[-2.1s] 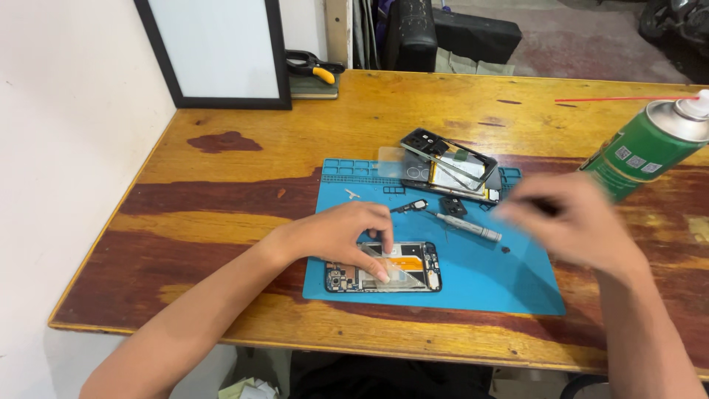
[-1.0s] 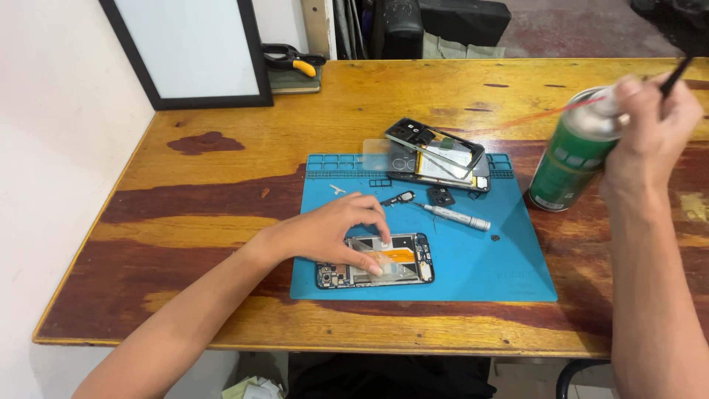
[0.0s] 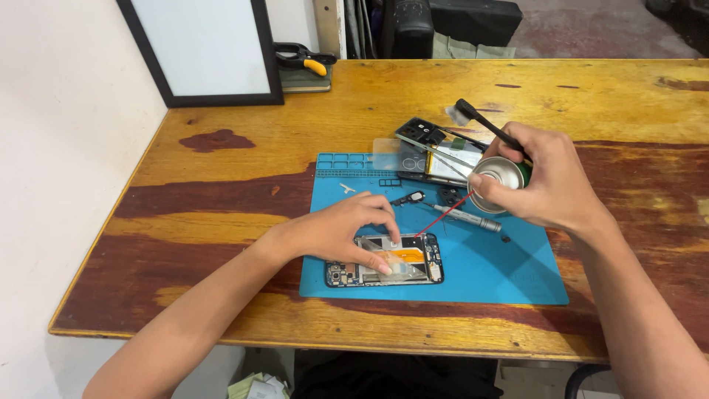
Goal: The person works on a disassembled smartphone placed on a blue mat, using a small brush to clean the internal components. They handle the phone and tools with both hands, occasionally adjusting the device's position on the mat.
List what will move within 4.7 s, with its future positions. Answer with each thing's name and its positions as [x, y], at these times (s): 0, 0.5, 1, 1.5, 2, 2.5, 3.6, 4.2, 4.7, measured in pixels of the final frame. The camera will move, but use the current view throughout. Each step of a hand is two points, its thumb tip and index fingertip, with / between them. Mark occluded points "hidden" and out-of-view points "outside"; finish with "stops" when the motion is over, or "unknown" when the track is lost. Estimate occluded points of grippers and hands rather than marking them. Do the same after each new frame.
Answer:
green spray can with red straw: [501, 184] [509, 181] [589, 154] [627, 138] [606, 148] stops
small black cleaning brush: [495, 131] [511, 128] [679, 76] [591, 136] [517, 187] [453, 231] [456, 231] [456, 232] [443, 229]
left hand: [385, 276]/[395, 246] [385, 276]/[395, 246] [384, 274]/[393, 242] [386, 271]/[393, 241] [381, 272]/[382, 230] [379, 272]/[381, 232] [378, 270]/[373, 243] stops
right hand: [478, 179]/[516, 172] [489, 176]/[531, 170] [639, 107]/[644, 120] outside/[686, 88] [607, 137]/[601, 130] [446, 240]/[474, 232] [449, 241]/[473, 238] [447, 242]/[480, 238] [445, 231]/[478, 235]

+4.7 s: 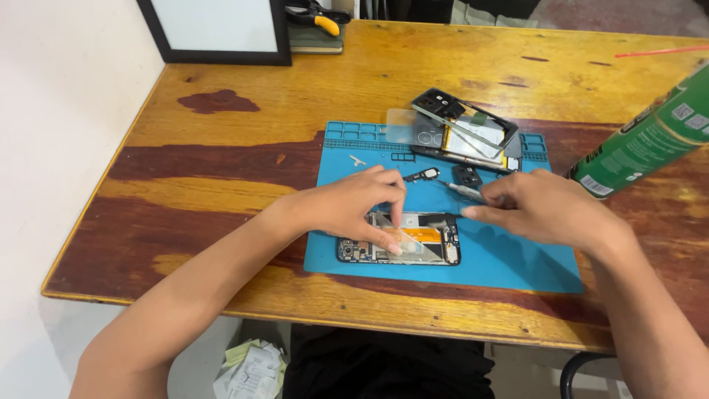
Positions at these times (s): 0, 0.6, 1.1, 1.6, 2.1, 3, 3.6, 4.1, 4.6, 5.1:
small black cleaning brush: [463, 216] [466, 216] [442, 217] [465, 212] [456, 216] [461, 215] [464, 212] [476, 212] [455, 214] [466, 212]
right hand: [465, 218]/[500, 224] [456, 225]/[485, 222] [451, 220]/[489, 224] [461, 220]/[487, 214] [464, 215]/[488, 213] [475, 216]/[506, 218] [473, 214]/[510, 217] [478, 223]/[520, 223] [466, 216]/[495, 214] [459, 222]/[484, 211]

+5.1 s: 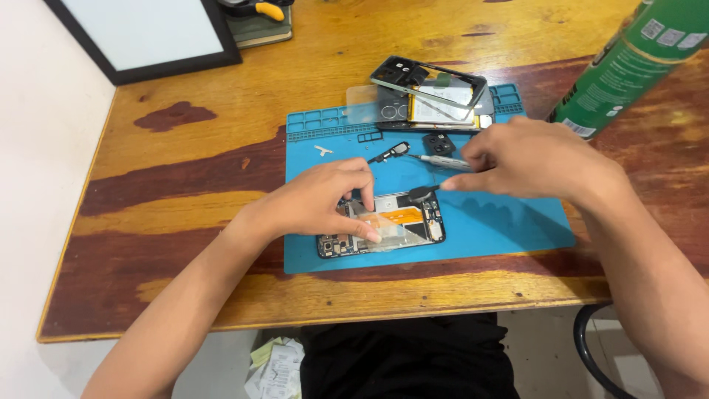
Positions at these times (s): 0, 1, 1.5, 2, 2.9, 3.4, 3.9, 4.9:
small black cleaning brush: [442, 186] [438, 186] [430, 191] [441, 188] [424, 194] [415, 195] [423, 193] [428, 193]
right hand: [435, 199]/[462, 181] [440, 194]/[475, 184] [439, 193]/[471, 179] [442, 197]/[471, 179] [428, 197]/[456, 180] [423, 201]/[455, 185] [426, 200]/[460, 188] [433, 200]/[479, 191]

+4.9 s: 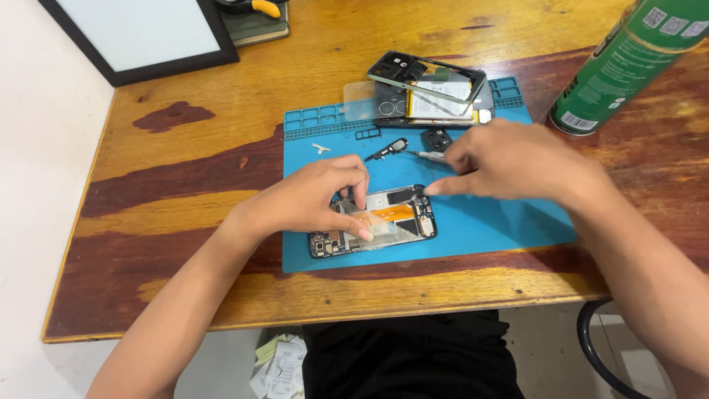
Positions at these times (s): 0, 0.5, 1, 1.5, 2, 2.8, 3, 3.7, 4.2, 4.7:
right hand: [431, 196]/[478, 186] [423, 198]/[458, 184] [422, 196]/[452, 176] [418, 198]/[455, 187] [424, 197]/[461, 186] [422, 197]/[450, 180] [417, 201]/[447, 184] [436, 199]/[469, 187] [432, 192]/[462, 178] [426, 197]/[461, 183]

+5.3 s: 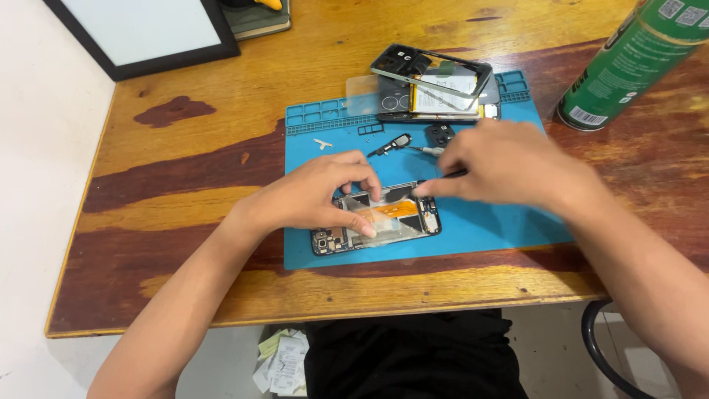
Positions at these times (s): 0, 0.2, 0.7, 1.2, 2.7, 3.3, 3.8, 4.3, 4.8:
right hand: [423, 196]/[456, 178] [431, 192]/[465, 173] [424, 198]/[455, 178] [421, 198]/[453, 175] [428, 199]/[467, 190] [427, 202]/[457, 184] [414, 205]/[449, 188] [419, 209]/[461, 202] [416, 208]/[447, 193]

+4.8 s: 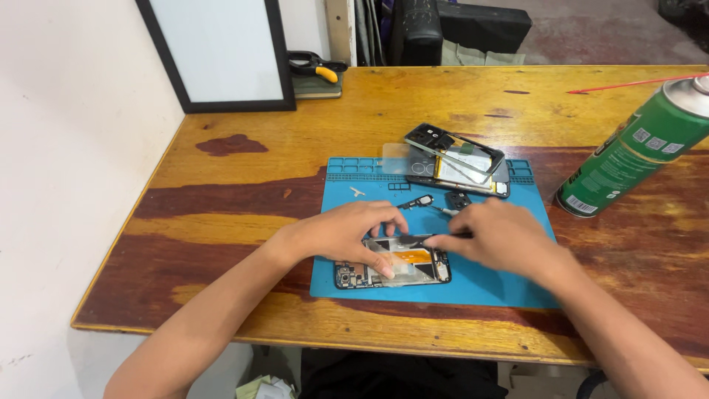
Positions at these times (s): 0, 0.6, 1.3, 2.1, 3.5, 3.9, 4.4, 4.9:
small black cleaning brush: [430, 238] [425, 235] [425, 249] [429, 239] [455, 236] [449, 237] [444, 243] [434, 233]
right hand: [434, 249]/[459, 240] [428, 245]/[455, 238] [433, 251]/[460, 244] [423, 248]/[448, 246] [453, 244]/[433, 230] [462, 243]/[431, 234] [471, 250]/[431, 242] [457, 240]/[428, 228]

